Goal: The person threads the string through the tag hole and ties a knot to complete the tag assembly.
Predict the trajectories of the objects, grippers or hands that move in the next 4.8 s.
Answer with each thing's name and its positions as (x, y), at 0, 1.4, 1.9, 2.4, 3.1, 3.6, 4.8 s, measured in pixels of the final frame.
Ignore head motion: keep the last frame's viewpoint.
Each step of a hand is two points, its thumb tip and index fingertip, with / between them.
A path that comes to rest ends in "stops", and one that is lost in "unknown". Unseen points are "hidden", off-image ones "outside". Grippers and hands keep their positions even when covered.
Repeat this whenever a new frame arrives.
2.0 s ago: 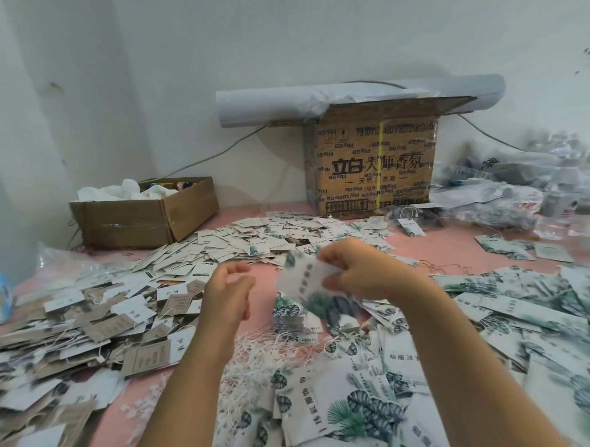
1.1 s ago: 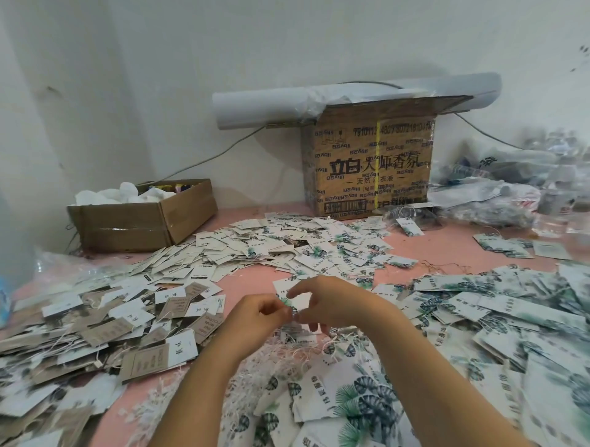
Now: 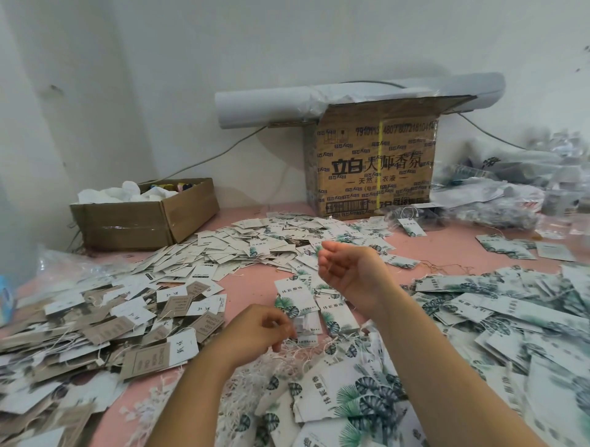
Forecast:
small leaf-print tag: (295, 298) (285, 287) (280, 291) (279, 293) (279, 293) (272, 276) hidden
large leaf-print tag: (337, 315) (337, 315) (329, 310) (328, 310) (331, 301) (297, 270) (279, 298)
white tag string: (320, 251) (316, 291) hidden hidden hidden hidden (301, 252)
left hand: (293, 324)/(299, 335) (279, 292)/(273, 311) (278, 296)/(273, 312) (278, 297)/(277, 314) (278, 298)/(278, 312) (285, 288)/(284, 311) (262, 271)/(264, 274)
right hand: (328, 260)/(318, 246) (314, 296)/(323, 314) (323, 324)/(346, 317) (333, 315)/(344, 305) (344, 304)/(350, 307) (304, 274)/(311, 286) (312, 259)/(303, 256)

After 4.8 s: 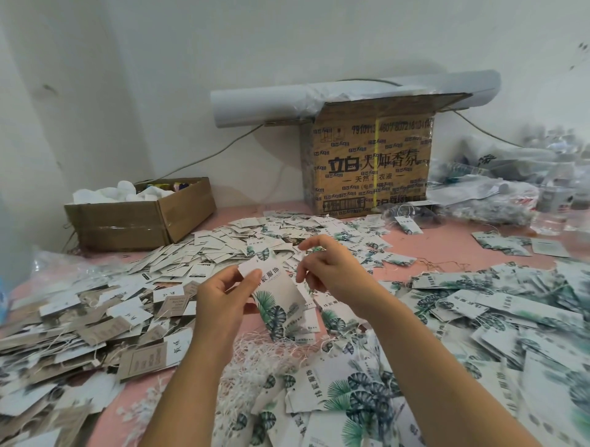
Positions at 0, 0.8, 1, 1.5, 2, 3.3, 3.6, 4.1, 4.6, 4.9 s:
large leaf-print tag: (275, 297) (315, 327) (312, 322) (308, 316) (304, 311) (287, 301) (282, 300) (289, 299) (279, 296) (287, 302)
white tag string: (298, 251) (326, 221) (338, 245) hidden hidden (287, 260) (284, 262) (285, 259) (274, 261) (275, 266)
left hand: (259, 270)/(261, 273) (316, 296)/(316, 300) (307, 291)/(305, 298) (304, 286)/(307, 289) (298, 281)/(302, 280) (279, 268)/(279, 260) (282, 265)/(280, 260) (282, 261)/(286, 260) (272, 265)/(276, 265) (262, 265)/(269, 269)
right hand: (308, 257)/(299, 254) (320, 230)/(321, 228) (346, 256)/(338, 247) (293, 293)/(288, 302) (296, 288)/(292, 299) (290, 259)/(290, 266) (286, 261)/(287, 267) (285, 257)/(287, 264) (275, 263)/(274, 269) (282, 266)/(283, 275)

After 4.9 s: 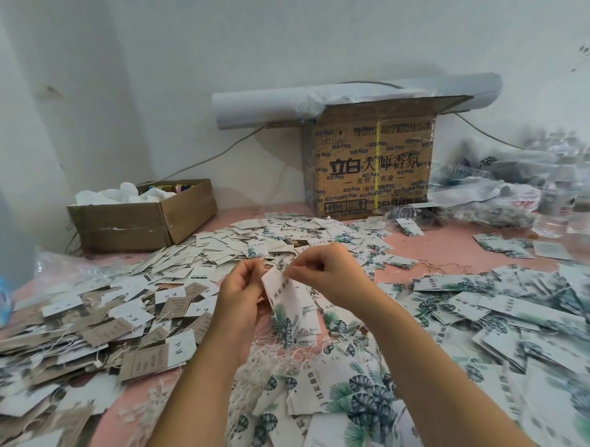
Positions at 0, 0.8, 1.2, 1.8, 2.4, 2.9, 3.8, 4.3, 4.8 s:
large leaf-print tag: (289, 304) (274, 323) (279, 327) (282, 328) (282, 329) (282, 329) (285, 328) (297, 324) (277, 292)
white tag string: (277, 268) (284, 278) (284, 275) (290, 278) (288, 281) (288, 281) (282, 270) (293, 255) hidden
left hand: (264, 267)/(271, 271) (264, 271)/(268, 262) (283, 274)/(281, 273) (285, 273)/(292, 274) (287, 279)/(293, 282) (287, 277)/(291, 281) (295, 291)/(288, 274) (296, 288)/(295, 289) (273, 249)/(265, 273)
right hand: (284, 267)/(285, 277) (297, 269)/(300, 269) (284, 273)/(283, 276) (290, 269)/(290, 275) (288, 281)/(290, 280) (293, 280)/(288, 280) (287, 260)/(284, 258) (296, 239)/(293, 235) (274, 261)/(259, 276)

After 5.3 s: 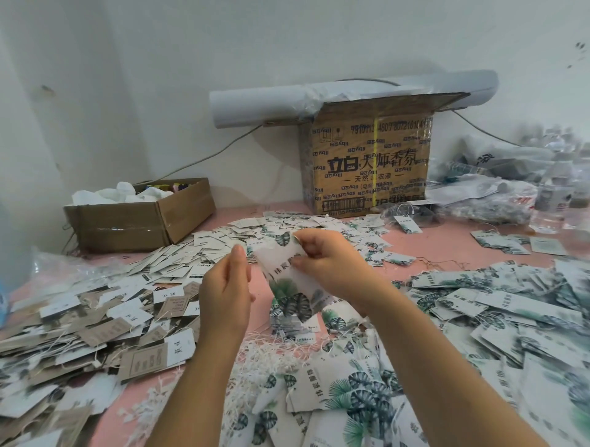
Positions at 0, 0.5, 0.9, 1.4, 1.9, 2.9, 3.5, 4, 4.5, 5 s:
large leaf-print tag: (291, 279) (343, 377) (335, 390) stops
white tag string: hidden hidden hidden (287, 332) (285, 306) (299, 280) (317, 285) hidden hidden hidden
left hand: (240, 244)/(249, 282) (287, 337)/(278, 333) (284, 329)/(274, 326) (281, 331)/(282, 334) (285, 301)/(289, 306) (286, 290)/(289, 294) (283, 311)/(285, 317) (286, 324)/(286, 297) stops
right hand: (289, 257)/(283, 259) (309, 354)/(321, 352) (292, 344)/(309, 352) (293, 322)/(296, 323) (284, 312)/(286, 316) (306, 269)/(309, 276) (318, 280)/(325, 296) (293, 303)/(320, 310) (294, 301)/(321, 305) (295, 302)/(320, 305)

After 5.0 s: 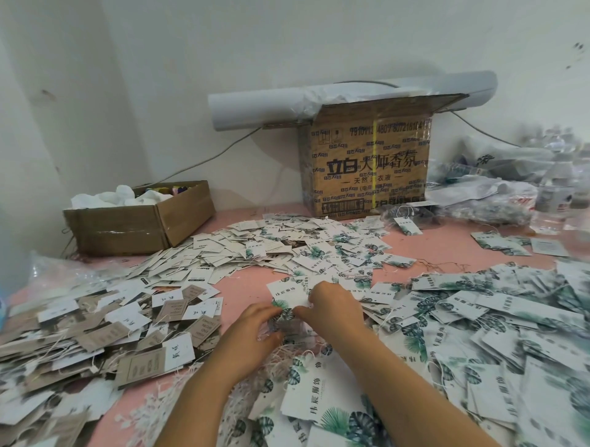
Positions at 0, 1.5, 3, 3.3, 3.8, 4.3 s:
small leaf-print tag: (288, 296) (268, 293) (265, 304) (272, 311) hidden hidden
large leaf-print tag: hidden (328, 311) (330, 298) (277, 298) (269, 309) (273, 305)
left hand: (282, 328)/(284, 298) (260, 293)/(238, 271) (258, 301)/(256, 273) (259, 275)/(263, 275) (257, 286)/(251, 306) (260, 275)/(250, 247)
right hand: (294, 305)/(319, 308) (327, 314)/(345, 310) (343, 284)/(345, 293) (286, 281)/(288, 294) (273, 277)/(278, 273) (281, 270)/(289, 287)

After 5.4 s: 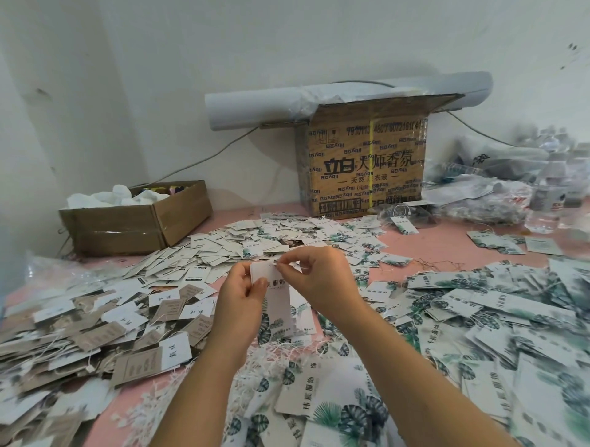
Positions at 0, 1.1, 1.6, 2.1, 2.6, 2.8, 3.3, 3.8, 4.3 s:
large leaf-print tag: (272, 302) (270, 310) (269, 302) (249, 308) (277, 320) (277, 321) (277, 325) stops
white tag string: (276, 264) (269, 264) (262, 268) (273, 270) stops
left hand: (262, 273)/(268, 267) (264, 272)/(272, 267) (243, 265)/(252, 272) (228, 265)/(229, 256) (268, 271)/(268, 260) (271, 269)/(269, 261) (275, 272)/(272, 261) (275, 273)/(269, 261) (281, 277)/(270, 263)
right hand: (278, 260)/(276, 262) (270, 267)/(269, 272) (269, 264)/(276, 276) (321, 256)/(311, 254) (271, 272)/(268, 273) (273, 269)/(274, 274) (275, 268)/(274, 273) (273, 267)/(280, 273) (270, 267)/(274, 276)

